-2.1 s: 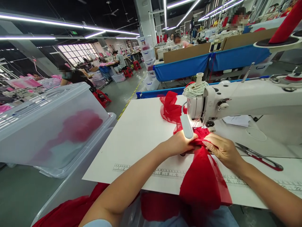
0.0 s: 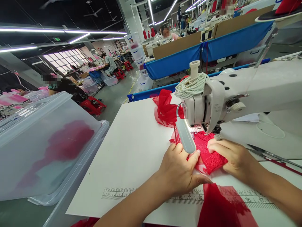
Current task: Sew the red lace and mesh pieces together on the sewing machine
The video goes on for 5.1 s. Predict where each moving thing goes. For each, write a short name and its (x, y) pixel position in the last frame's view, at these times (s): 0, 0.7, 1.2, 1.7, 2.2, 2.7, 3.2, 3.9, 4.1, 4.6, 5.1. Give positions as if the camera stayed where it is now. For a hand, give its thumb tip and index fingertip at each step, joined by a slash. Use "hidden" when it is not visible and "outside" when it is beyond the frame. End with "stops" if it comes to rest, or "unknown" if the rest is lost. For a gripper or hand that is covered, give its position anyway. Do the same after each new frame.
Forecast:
red lace and mesh fabric: (206, 155) (205, 153) (205, 152) (203, 155) (203, 153) (203, 152) (203, 151) (199, 145) (200, 146) (202, 149) (203, 152)
left hand: (214, 187)/(198, 152) (217, 188)/(196, 148) (195, 160)/(193, 158) (187, 148)/(191, 155) (201, 150)/(199, 153) (203, 153)/(193, 156) (200, 153)/(193, 159) (189, 154)/(190, 162) (187, 154)/(190, 162) (192, 158)/(192, 170) (220, 191)/(198, 167)
right hand: (228, 159)/(209, 154) (228, 156)/(209, 152) (220, 158)/(210, 154) (208, 149)/(207, 155) (207, 153)/(203, 150) (205, 154)/(212, 162) (206, 156)/(203, 159) (208, 156)/(203, 157) (216, 155)/(205, 155) (218, 154)/(210, 160) (217, 153)/(211, 160)

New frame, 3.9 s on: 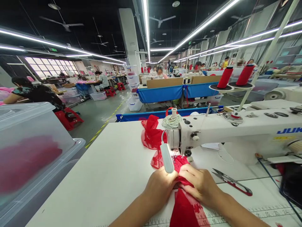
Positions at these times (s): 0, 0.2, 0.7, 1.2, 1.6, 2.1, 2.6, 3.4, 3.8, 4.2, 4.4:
red lace and mesh fabric: (178, 169) (179, 170) (181, 172) (181, 175) (181, 174) (181, 173) (181, 173) (182, 175) (181, 175) (180, 176) (180, 177)
left hand: (170, 178)/(171, 186) (168, 178)/(171, 187) (172, 183)/(171, 196) (192, 212)/(177, 192) (194, 216)/(178, 189) (195, 212)/(178, 183) (191, 201)/(177, 174) (191, 201)/(176, 177) (190, 199)/(175, 175) (172, 171)/(171, 178) unknown
right hand: (185, 180)/(181, 181) (191, 179)/(183, 179) (192, 177)/(187, 183) (192, 176)/(188, 184) (193, 175)/(189, 183) (194, 172)/(187, 177) (193, 170)/(187, 173) (192, 169)/(187, 173) (192, 167)/(188, 172) (188, 170)/(182, 169) (180, 173)/(177, 167)

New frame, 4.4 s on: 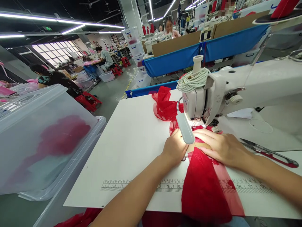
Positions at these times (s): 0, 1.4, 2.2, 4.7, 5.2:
right hand: (199, 143)/(194, 137) (206, 140)/(200, 143) (207, 140)/(203, 145) (200, 138)/(199, 144) (202, 140)/(197, 143)

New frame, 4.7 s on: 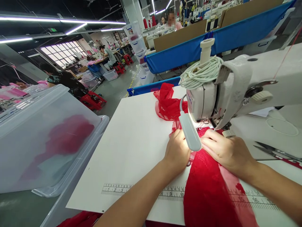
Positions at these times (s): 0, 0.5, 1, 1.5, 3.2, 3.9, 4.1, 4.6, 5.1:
red lace and mesh fabric: (202, 153) (202, 151) (202, 151) (203, 151) (202, 150) (186, 157) (183, 154) (184, 154) (187, 158)
right hand: (207, 140)/(206, 146) (210, 143)/(203, 146) (212, 142)/(204, 144) (212, 143)/(204, 142) (212, 140)/(199, 137) (203, 164)/(187, 164) (196, 181)/(179, 179) (199, 182)/(185, 181) (197, 161)/(205, 168)

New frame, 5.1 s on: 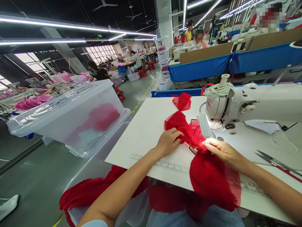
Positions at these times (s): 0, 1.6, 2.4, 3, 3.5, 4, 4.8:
red lace and mesh fabric: (197, 145) (200, 144) (197, 143) (198, 142) (201, 145) (203, 146) (202, 151)
left hand: (180, 140)/(183, 137) (177, 124)/(175, 130) (161, 115)/(158, 122) (187, 125)/(179, 131) (194, 135)/(186, 141) (193, 140)/(187, 144) (197, 152)/(200, 155)

